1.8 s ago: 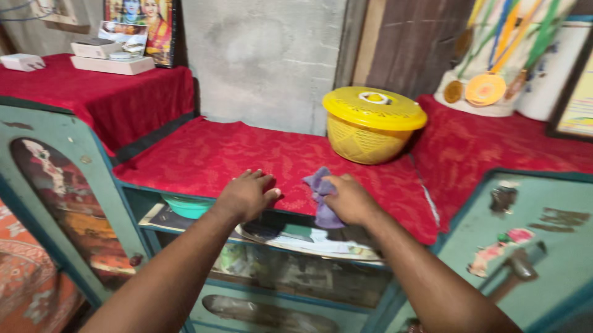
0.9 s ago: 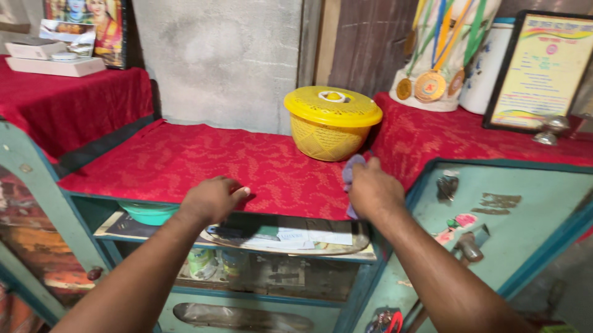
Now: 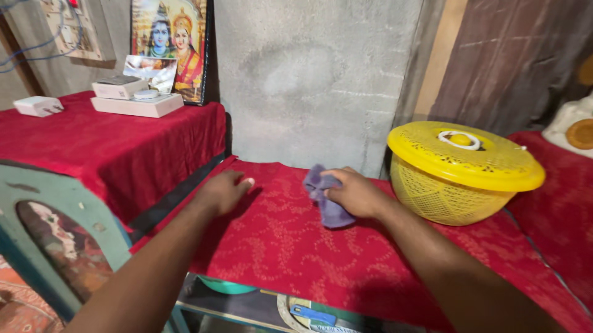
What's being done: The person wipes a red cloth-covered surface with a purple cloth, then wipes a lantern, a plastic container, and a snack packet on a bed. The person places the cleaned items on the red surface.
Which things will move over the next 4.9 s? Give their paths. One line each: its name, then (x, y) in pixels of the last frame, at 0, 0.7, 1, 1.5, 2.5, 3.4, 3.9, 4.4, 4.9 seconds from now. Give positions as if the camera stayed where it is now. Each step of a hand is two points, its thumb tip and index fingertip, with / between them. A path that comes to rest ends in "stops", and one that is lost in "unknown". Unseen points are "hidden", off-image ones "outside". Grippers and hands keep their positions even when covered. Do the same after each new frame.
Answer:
purple cloth: (326, 198) (323, 177) (288, 175) (315, 161) (358, 259) outside outside hidden outside
left hand: (251, 180)/(239, 174) (253, 178)/(244, 167) (251, 181)/(239, 169) (255, 177)/(246, 161) (326, 232)/(320, 209) outside unknown
right hand: (324, 193)/(320, 175) (323, 179)/(319, 180) (291, 174)/(284, 163) (318, 157)/(314, 153) (358, 255)/(347, 242) outside outside unknown

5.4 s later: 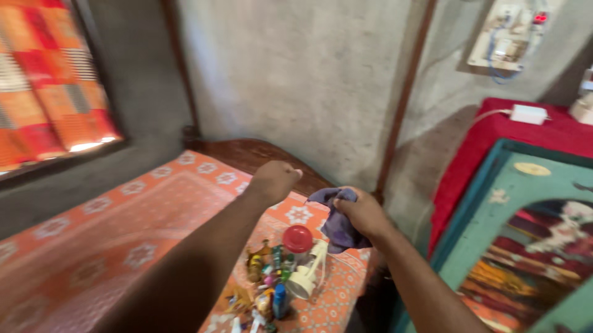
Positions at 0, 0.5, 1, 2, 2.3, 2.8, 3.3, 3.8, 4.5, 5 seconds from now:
purple cloth: (337, 220) (330, 287) (323, 310) outside outside outside outside outside outside outside
cream lantern: (309, 271) (309, 271) (328, 276) (219, 269) (182, 272) outside outside outside outside outside
left hand: (301, 173)/(290, 182) (285, 223)/(280, 231) (281, 236)/(277, 240) (192, 232)/(202, 229) (159, 216)/(184, 236) (232, 310)/(240, 312) (233, 310)/(240, 312) (224, 308)/(234, 307) (263, 322)/(270, 325) (257, 309)/(263, 329)
right hand: (334, 204)/(330, 200) (332, 264)/(329, 271) (329, 286)/(338, 291) (213, 306)/(215, 311) (171, 309)/(179, 312) outside outside outside outside outside

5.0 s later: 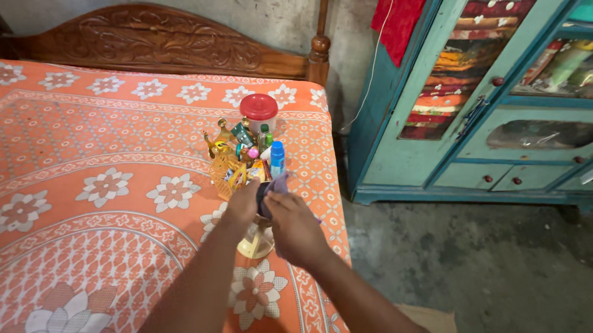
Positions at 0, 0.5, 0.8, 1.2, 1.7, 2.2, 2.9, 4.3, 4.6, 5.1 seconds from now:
purple cloth: (279, 187) (277, 222) (272, 193) (256, 207) (270, 198) (257, 215) (234, 235) (256, 220) (269, 237) (294, 252)
cream lantern: (258, 229) (258, 225) (256, 229) (258, 233) (256, 237) (246, 235) (219, 240) (294, 231) (295, 229) (289, 234)
left hand: (254, 181)/(267, 195) (257, 180)/(269, 195) (255, 179)/(268, 192) (239, 180)/(270, 183) (243, 182)/(280, 188) (241, 203)/(245, 189) (188, 204)/(184, 216) (248, 207)/(252, 209) (255, 209)/(249, 207) (244, 213)/(236, 228)
right hand: (275, 221)/(269, 198) (275, 193)/(271, 180) (270, 215)/(263, 205) (260, 195)/(255, 190) (259, 214)/(268, 193) (253, 203)/(257, 187) (236, 247)/(230, 222) (253, 240)/(251, 222) (267, 243)/(270, 225) (294, 249)/(303, 238)

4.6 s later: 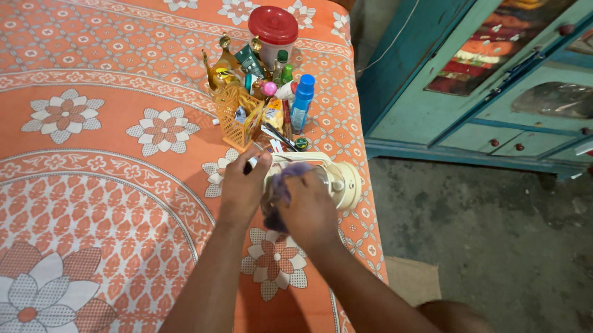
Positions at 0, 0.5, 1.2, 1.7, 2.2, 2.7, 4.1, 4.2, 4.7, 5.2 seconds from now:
purple cloth: (284, 191) (309, 211) (319, 171) (269, 169) (308, 195) (320, 217) (289, 194) (288, 188) (275, 187) (277, 191)
cream lantern: (309, 185) (297, 190) (293, 189) (298, 196) (287, 201) (288, 204) (304, 205) stops
left hand: (266, 158)/(257, 155) (249, 161)/(236, 178) (260, 150)/(254, 138) (254, 153)/(257, 150) (249, 164)/(250, 167) (261, 169)/(260, 185) (265, 157)/(265, 155) (263, 157)/(264, 155) (266, 156)/(267, 155) (268, 160)/(269, 151)
right hand: (282, 198)/(286, 178) (310, 207)/(319, 196) (321, 162)/(326, 144) (271, 173)/(272, 154) (306, 197)/(312, 180) (319, 198)/(322, 193) (290, 183)/(291, 181) (283, 202)/(283, 197) (278, 196)/(279, 178) (276, 162)/(275, 163)

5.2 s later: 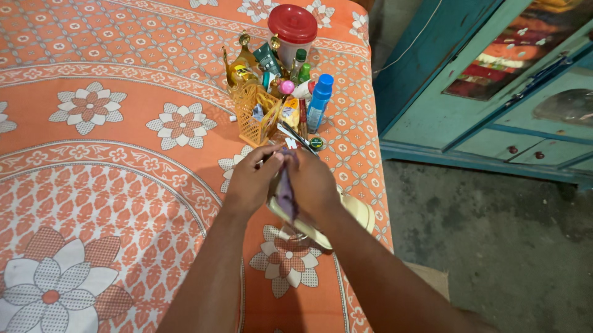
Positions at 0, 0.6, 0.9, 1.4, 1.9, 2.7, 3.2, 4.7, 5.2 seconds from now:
purple cloth: (286, 189) (316, 216) (326, 211) (337, 191) (307, 189) (282, 184) (315, 193) (343, 205) (323, 218)
cream lantern: (313, 205) (297, 205) (299, 205) (311, 183) (316, 186) (313, 187) (300, 182) (308, 191) (308, 202)
left hand: (279, 157)/(280, 148) (263, 166)/(268, 167) (259, 160)/(257, 185) (278, 155)/(273, 144) (281, 162)/(273, 145) (272, 151)/(273, 152) (271, 152)/(269, 146) (273, 151)/(269, 162) (267, 158)/(271, 184)
right hand: (287, 159)/(285, 160) (313, 216)/(324, 191) (328, 198)/(335, 192) (339, 187)/(351, 175) (306, 181)/(312, 168) (282, 177)/(290, 165) (316, 187)/(324, 175) (342, 201)/(343, 179) (322, 226)/(321, 208)

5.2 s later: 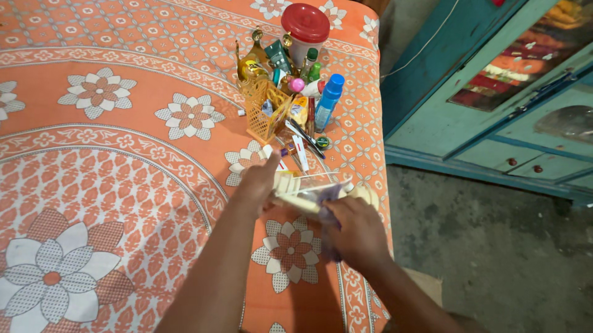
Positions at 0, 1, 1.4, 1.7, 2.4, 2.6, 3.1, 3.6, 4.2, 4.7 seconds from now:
purple cloth: (328, 215) (303, 180) (302, 186) (304, 185) (314, 159) (295, 169) (307, 176) (328, 203) (364, 165) (296, 175)
left hand: (275, 150)/(276, 177) (285, 145)/(280, 138) (284, 143)/(279, 141) (282, 142)/(281, 143) (283, 145)/(281, 140) (282, 141)/(280, 141) (285, 144)/(276, 139) (275, 152)/(265, 161) (273, 146)/(270, 145) (284, 146)/(285, 143)
right hand: (326, 222)/(327, 204) (303, 182)/(313, 168) (303, 208)/(305, 196) (306, 184)/(310, 175) (318, 155)/(323, 137) (292, 160)/(303, 136) (307, 195)/(316, 170) (326, 201)/(341, 201) (354, 162)/(355, 158) (293, 161)/(302, 156)

